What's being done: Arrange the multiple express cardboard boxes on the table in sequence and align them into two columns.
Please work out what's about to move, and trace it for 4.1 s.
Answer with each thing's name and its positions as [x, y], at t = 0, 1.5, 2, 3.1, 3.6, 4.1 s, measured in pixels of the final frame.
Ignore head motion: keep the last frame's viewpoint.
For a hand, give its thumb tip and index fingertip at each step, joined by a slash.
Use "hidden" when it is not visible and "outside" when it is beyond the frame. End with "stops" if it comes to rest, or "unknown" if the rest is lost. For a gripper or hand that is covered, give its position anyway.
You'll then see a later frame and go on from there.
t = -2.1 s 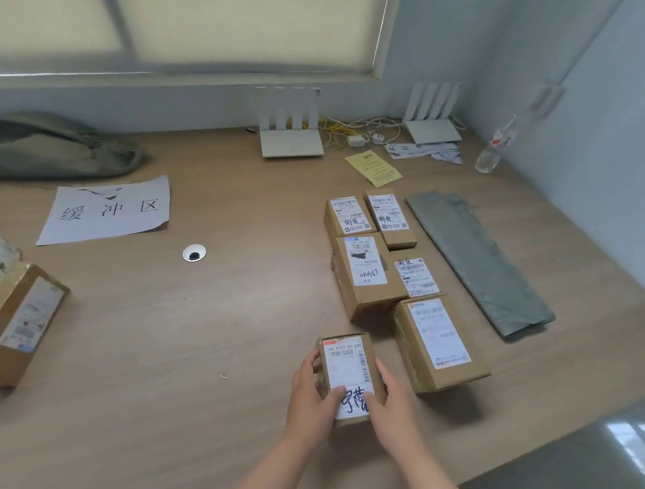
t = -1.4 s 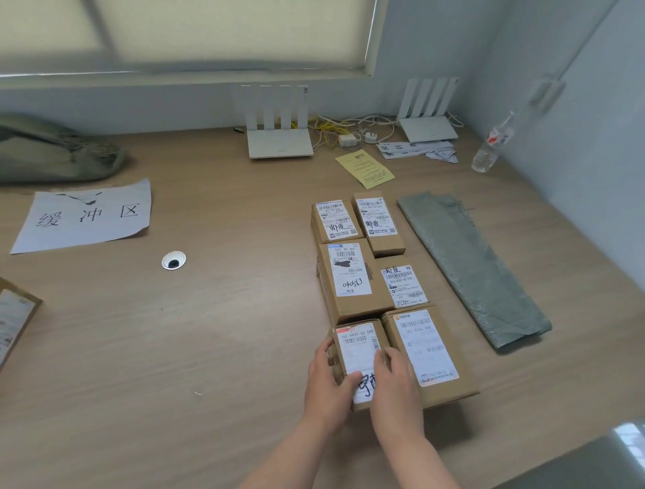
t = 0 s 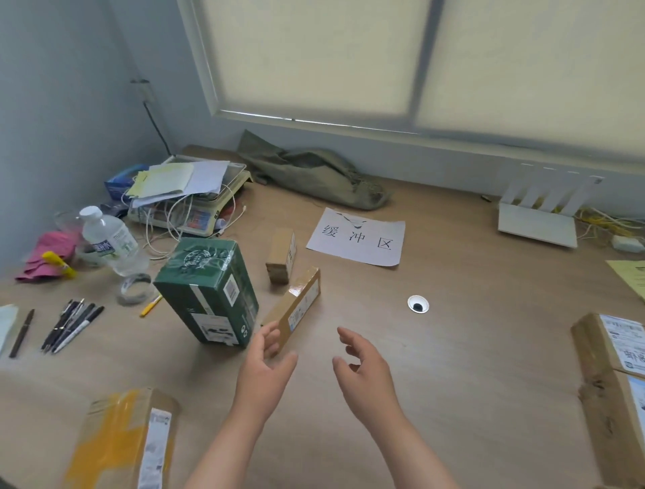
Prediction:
flat brown box with blue-cornered label: [294, 305] [351, 333] [411, 364] [482, 400] [510, 418] [510, 390]
left hand: [295, 355]/[281, 323] [314, 383]/[311, 346] [390, 415]/[387, 370] [478, 412]/[476, 375] [521, 447]/[512, 399] [525, 414]/[509, 373]
right hand: [338, 358]/[338, 326] [354, 385]/[367, 346] [432, 425]/[457, 383] [534, 469]/[570, 455] [528, 471]/[555, 428] [541, 431]/[555, 404]

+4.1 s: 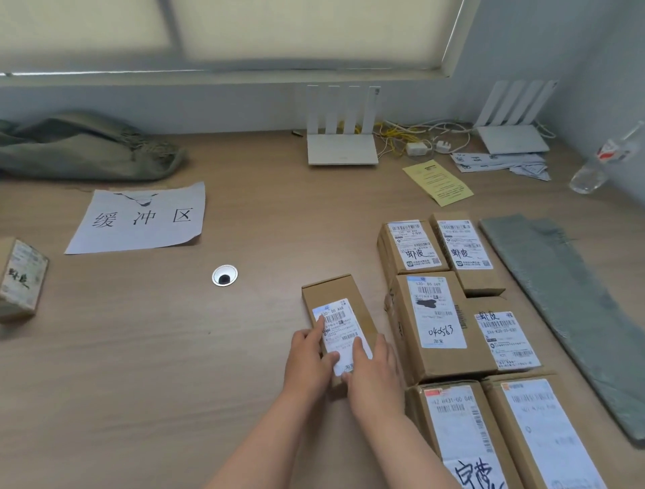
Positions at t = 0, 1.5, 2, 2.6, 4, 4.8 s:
flat brown box with blue-cornered label: [340, 325] [362, 283] stops
small brown box with handwritten label: [18, 279] [18, 279] [18, 279] [9, 275] [271, 413] [363, 414]
left hand: [334, 353]/[318, 315] [233, 346]/[227, 314] outside [1, 293]/outside outside/[229, 435] [364, 473]/[352, 432]
right hand: [347, 364]/[359, 329] [272, 328]/[281, 299] [10, 331]/[21, 294] [19, 329]/[25, 299] [293, 481]/[289, 426] [384, 466]/[381, 453]

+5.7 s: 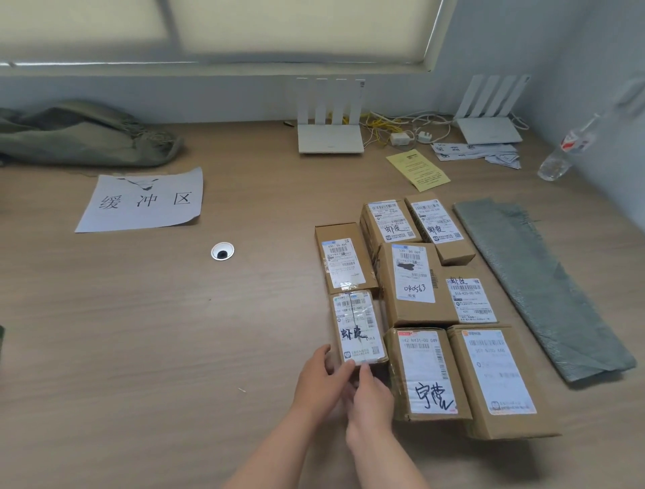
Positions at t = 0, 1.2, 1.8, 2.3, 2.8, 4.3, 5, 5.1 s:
small brown box with handwritten label: [358, 327] [370, 322] stops
green box with white tape: outside outside [65, 304] [80, 340] [123, 330] [131, 325] [177, 330] [182, 327]
left hand: [352, 361]/[340, 346] outside outside outside outside outside outside outside
right hand: [360, 368]/[353, 369] outside outside outside outside outside outside outside

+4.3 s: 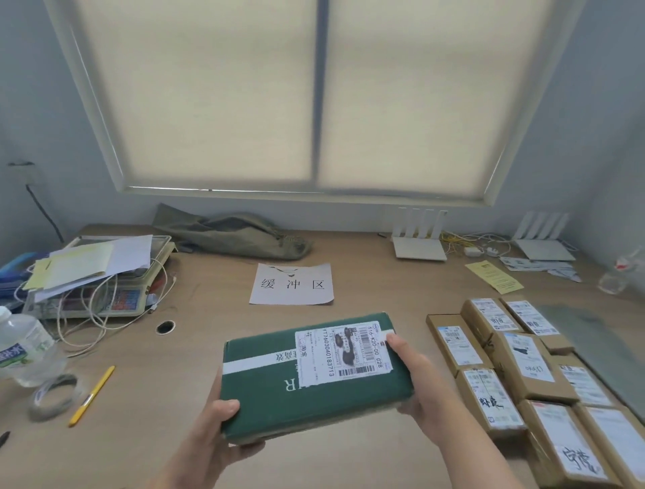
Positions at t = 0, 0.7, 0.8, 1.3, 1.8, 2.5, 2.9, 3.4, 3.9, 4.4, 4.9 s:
green box with white tape: [314, 375] [352, 379] [358, 375] [414, 369] [426, 372] [426, 348] [429, 344] stops
left hand: [247, 416]/[255, 369] [328, 442]/[331, 382] [335, 434]/[340, 376] [417, 390]/[396, 347] [434, 379]/[421, 349] [433, 345]/[419, 329] [433, 335]/[400, 329] [374, 363]/[371, 341] [181, 425]/[181, 395] outside outside
right hand: [383, 341]/[365, 350] [374, 373]/[368, 353] [380, 376]/[372, 352] [445, 368]/[441, 348] [450, 371]/[451, 350] [451, 345]/[454, 328] [454, 332]/[460, 319] [403, 356]/[403, 333] [218, 424]/[223, 393] outside outside/[142, 481]

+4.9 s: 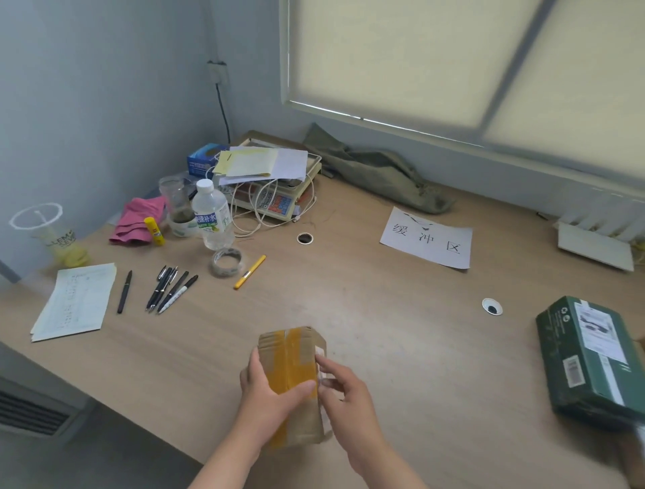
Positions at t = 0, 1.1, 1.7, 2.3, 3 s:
brown box with yellow tape: [293, 383] [434, 324] [505, 358] [585, 445] [588, 461]
left hand: [318, 385]/[257, 342] [440, 314]/[403, 308] [527, 382]/[482, 362] [618, 479]/[612, 432] outside/[619, 448]
right hand: [322, 389]/[312, 357] [494, 356]/[503, 325] [544, 383]/[558, 352] outside outside

